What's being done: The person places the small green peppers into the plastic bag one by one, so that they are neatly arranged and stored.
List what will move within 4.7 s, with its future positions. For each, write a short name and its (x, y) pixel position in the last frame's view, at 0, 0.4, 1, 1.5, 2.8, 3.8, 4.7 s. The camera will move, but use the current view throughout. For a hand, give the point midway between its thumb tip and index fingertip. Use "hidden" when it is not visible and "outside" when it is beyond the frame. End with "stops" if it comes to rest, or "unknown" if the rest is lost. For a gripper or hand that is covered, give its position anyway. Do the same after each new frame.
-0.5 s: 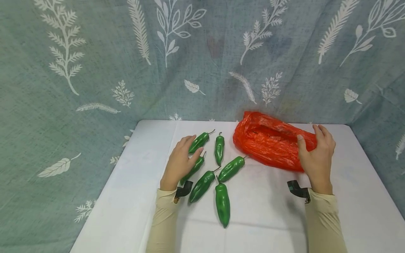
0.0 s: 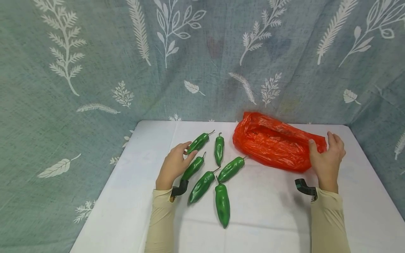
left hand: (187, 147) (187, 149) (188, 153) (186, 160) (186, 164) (187, 161) (188, 159)
right hand: (313, 136) (314, 141) (306, 143) (302, 144) (302, 145) (306, 146) (306, 146)

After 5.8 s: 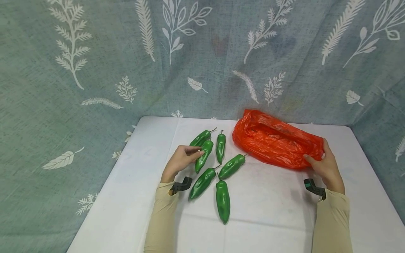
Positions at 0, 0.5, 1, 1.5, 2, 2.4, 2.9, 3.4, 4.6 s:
small green pepper: (204, 156) (208, 154) (213, 152) (219, 149) (227, 146) (235, 143) (244, 141) (257, 139) (276, 141)
left hand: (196, 151) (200, 149) (205, 147) (211, 143) (220, 140) (226, 138) (235, 137) (248, 135) (267, 138)

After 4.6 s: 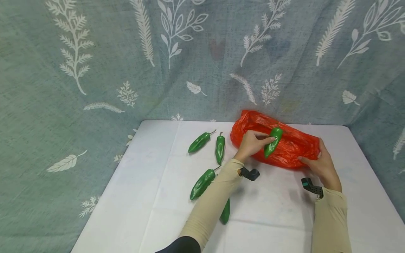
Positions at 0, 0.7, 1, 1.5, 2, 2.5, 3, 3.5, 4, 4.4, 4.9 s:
small green pepper: (273, 141) (281, 146) (284, 147) (287, 148) (289, 151) stops
left hand: (265, 138) (272, 143) (275, 143) (278, 145) (280, 148) stops

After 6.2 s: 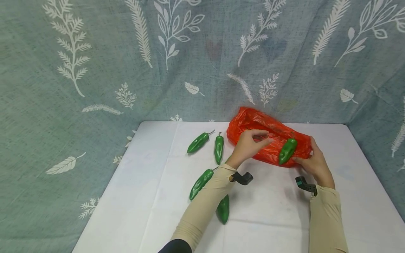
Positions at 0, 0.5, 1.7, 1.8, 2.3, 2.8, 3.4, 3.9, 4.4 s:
left hand: (263, 137) (240, 135) (194, 153) (193, 155) (190, 165) (191, 172) (194, 178) stops

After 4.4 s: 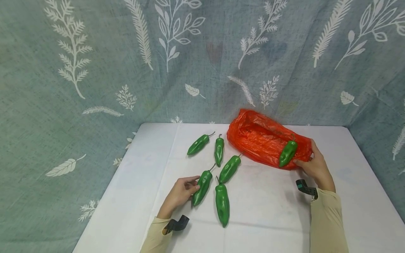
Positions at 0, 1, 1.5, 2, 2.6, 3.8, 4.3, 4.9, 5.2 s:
small green pepper: (202, 188) (203, 180) (205, 176) (209, 170) (216, 159) (235, 144) (246, 138) (257, 137) (259, 137)
left hand: (193, 181) (193, 175) (195, 171) (199, 165) (205, 155) (225, 140) (235, 135) (245, 133) (249, 134)

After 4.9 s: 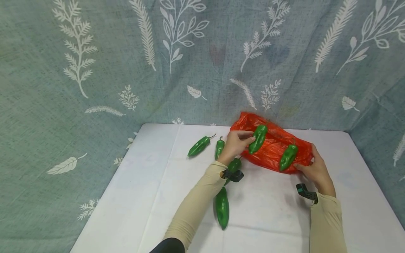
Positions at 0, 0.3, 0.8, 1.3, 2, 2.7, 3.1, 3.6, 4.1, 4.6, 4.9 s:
small green pepper: (258, 139) (260, 140) (267, 140) (270, 143) (274, 147) (275, 149) (276, 150) stops
left hand: (247, 136) (250, 136) (256, 137) (258, 140) (262, 144) (263, 147) (265, 148) (265, 148) (266, 150) (266, 149) (265, 146)

